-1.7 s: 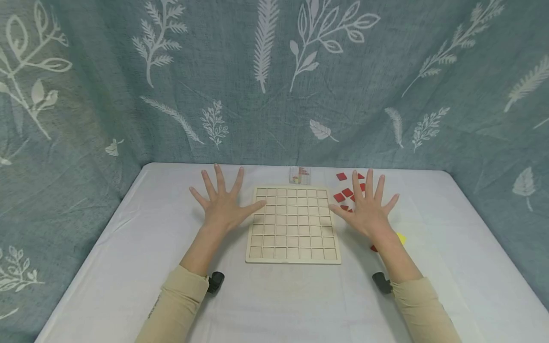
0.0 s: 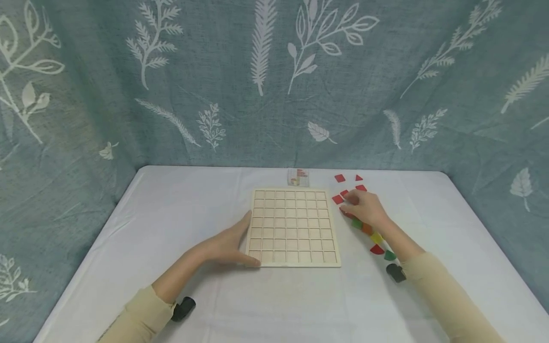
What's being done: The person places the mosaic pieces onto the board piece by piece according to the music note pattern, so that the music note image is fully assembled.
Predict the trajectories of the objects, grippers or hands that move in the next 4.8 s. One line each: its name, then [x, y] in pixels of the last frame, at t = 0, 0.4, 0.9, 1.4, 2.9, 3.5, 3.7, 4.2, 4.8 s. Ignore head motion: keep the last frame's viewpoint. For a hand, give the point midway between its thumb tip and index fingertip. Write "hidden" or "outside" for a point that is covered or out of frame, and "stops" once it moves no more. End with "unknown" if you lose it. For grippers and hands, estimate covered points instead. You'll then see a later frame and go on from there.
red square tile: [338, 199] [337, 198] [312, 192] [291, 194] stops
red triangle tile: [345, 212] [345, 212] [345, 212] [345, 212] [345, 212] [343, 209] [344, 209] [344, 207] [312, 194]
right hand: [330, 202] [327, 199] [300, 194] [281, 194] [344, 198] [331, 208] [330, 209] [329, 208] [298, 196]

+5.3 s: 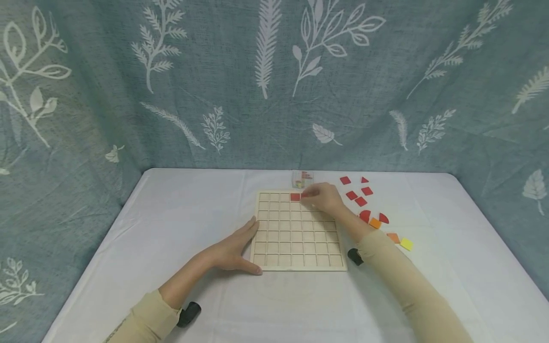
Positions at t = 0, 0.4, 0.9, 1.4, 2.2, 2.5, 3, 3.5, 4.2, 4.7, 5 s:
red square tile: [361, 201] [361, 201] [361, 201] [360, 201] [309, 199] [298, 205] stops
red square tile: [352, 195] [352, 195] [352, 195] [352, 195] [352, 195] [352, 195] [352, 195] [351, 195] [351, 195] [335, 192] [316, 199]
right hand: [291, 196] [312, 187] [348, 199] [350, 203] [300, 200] [291, 202] [288, 202] [331, 193] [342, 196] [327, 194] [307, 200]

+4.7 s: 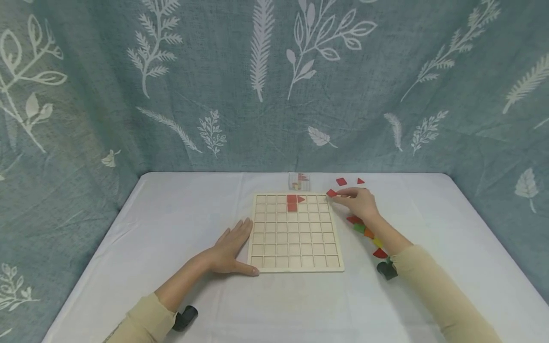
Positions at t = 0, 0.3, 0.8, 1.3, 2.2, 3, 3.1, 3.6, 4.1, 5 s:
red square tile: [331, 193] [313, 201] [303, 207] stops
red triangle tile: [352, 219] [352, 219] [352, 219] [352, 219] [351, 221] [335, 210] [327, 209] [311, 208] stops
right hand: [323, 195] [304, 202] [295, 205] [313, 195] [340, 219] [323, 210] [316, 209] [301, 209] [300, 207] [350, 214]

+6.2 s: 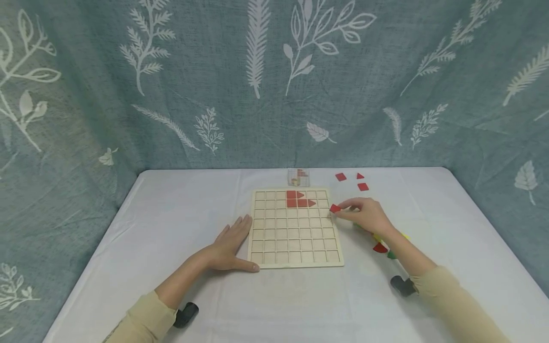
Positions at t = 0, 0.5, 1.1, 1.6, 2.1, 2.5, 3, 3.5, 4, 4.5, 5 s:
red square tile: [335, 209] [297, 208] [292, 212] stops
red square tile: [363, 187] [363, 187] [363, 187] [363, 187] [363, 187] [362, 187] [354, 182] [324, 199] [305, 212] stops
right hand: [324, 210] [288, 209] [282, 211] [302, 193] [348, 183] [352, 187] [344, 184] [313, 200] [295, 213] [296, 204] [322, 179]

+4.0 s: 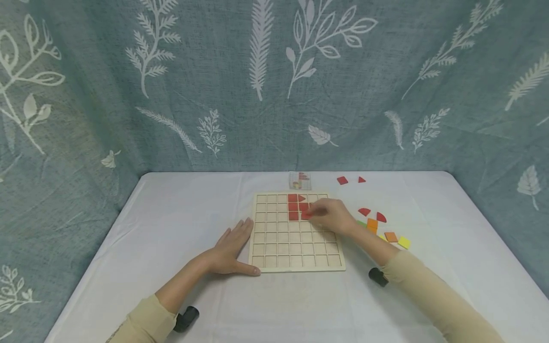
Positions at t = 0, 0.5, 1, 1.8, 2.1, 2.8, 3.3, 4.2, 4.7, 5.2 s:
red square tile: [342, 180] [342, 180] [342, 180] [343, 180] [341, 180] [320, 209] [315, 215] stops
right hand: [296, 215] [297, 206] [324, 182] [332, 181] [331, 181] [308, 209] [304, 214] [337, 183] [350, 182] [349, 184]

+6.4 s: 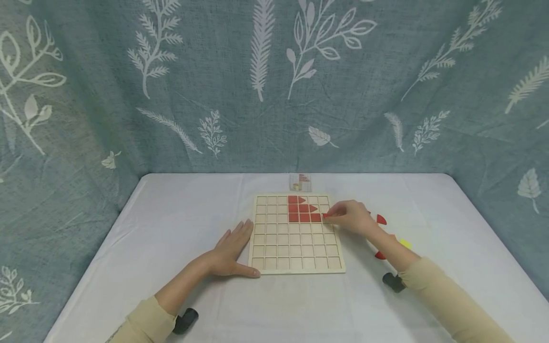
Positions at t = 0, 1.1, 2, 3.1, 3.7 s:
orange square tile: hidden hidden [370, 233] [335, 226] [298, 228]
right hand: [314, 217] [328, 207] [357, 230] [323, 226] [287, 226]

